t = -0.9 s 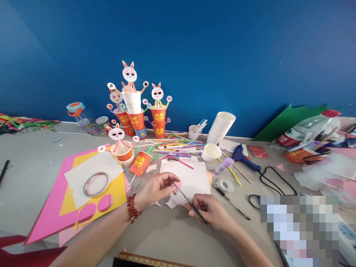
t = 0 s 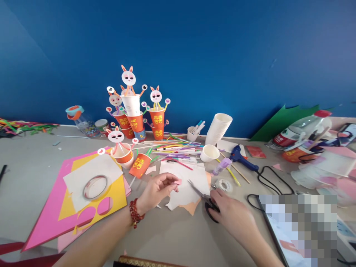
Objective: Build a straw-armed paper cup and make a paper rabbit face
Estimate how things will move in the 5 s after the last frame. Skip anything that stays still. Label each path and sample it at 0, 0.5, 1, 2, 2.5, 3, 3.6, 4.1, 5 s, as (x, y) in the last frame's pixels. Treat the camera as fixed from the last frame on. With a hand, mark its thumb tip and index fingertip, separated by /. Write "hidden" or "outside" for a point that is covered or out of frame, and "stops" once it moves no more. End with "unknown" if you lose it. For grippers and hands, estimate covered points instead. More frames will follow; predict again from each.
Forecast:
black-handled scissors: (205, 199) (217, 206) stops
small pink paper piece: (177, 183) (181, 192) stops
left hand: (178, 184)/(179, 180) (180, 191)/(184, 189) (177, 191)/(183, 177) (178, 187)/(178, 192) (180, 188)/(178, 192) (180, 187)/(178, 193) (181, 189)/(180, 194) stops
right hand: (216, 208)/(213, 203) (183, 188)/(186, 192) (181, 192)/(186, 198) (180, 194)/(185, 197) (182, 190)/(186, 197) (182, 189)/(187, 197) (183, 189)/(185, 198) (182, 193)/(186, 198) (183, 189)/(184, 197)

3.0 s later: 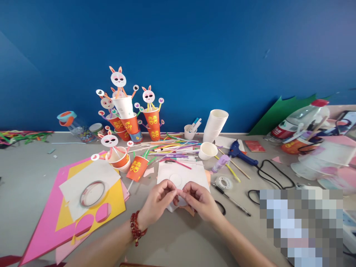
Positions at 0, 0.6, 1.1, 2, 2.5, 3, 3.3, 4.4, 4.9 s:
black-handled scissors: (217, 206) (217, 206) (217, 206) (217, 206) (206, 205) (217, 205) (204, 206) (197, 193) (197, 194)
small pink paper piece: (180, 193) (180, 193) (181, 196) (180, 195) (177, 191) (174, 189) (174, 185) (187, 175) (188, 176)
left hand: (178, 189)/(176, 194) (179, 191)/(178, 196) (179, 192)/(178, 199) (178, 192)/(178, 198) (178, 190)/(177, 194) (176, 187)/(175, 191) (175, 184)/(172, 190) (189, 173)/(186, 179) (191, 173)/(186, 179)
right hand: (180, 191)/(185, 198) (180, 191)/(184, 199) (180, 194)/(185, 199) (181, 191)/(182, 198) (216, 213)/(217, 210) (221, 209)/(221, 210) (206, 215)/(206, 216) (197, 201)/(197, 203) (196, 200)/(198, 203)

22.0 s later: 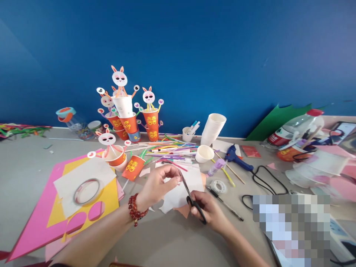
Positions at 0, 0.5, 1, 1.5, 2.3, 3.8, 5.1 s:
black-handled scissors: (191, 198) (190, 198) (191, 198) (191, 198) (191, 198) (191, 197) (201, 205)
small pink paper piece: (179, 179) (180, 180) (179, 180) (180, 180) (180, 180) (177, 179) (164, 190)
left hand: (181, 178)/(180, 180) (181, 178)/(181, 180) (180, 178)/(181, 181) (180, 178)/(179, 180) (181, 178)/(180, 180) (178, 178)/(179, 180) (167, 189)/(164, 191)
right hand: (190, 208)/(198, 209) (189, 211)/(197, 209) (189, 209)/(198, 209) (190, 208)/(198, 209) (190, 207)/(199, 208) (187, 206)/(200, 205) (212, 220)/(213, 214)

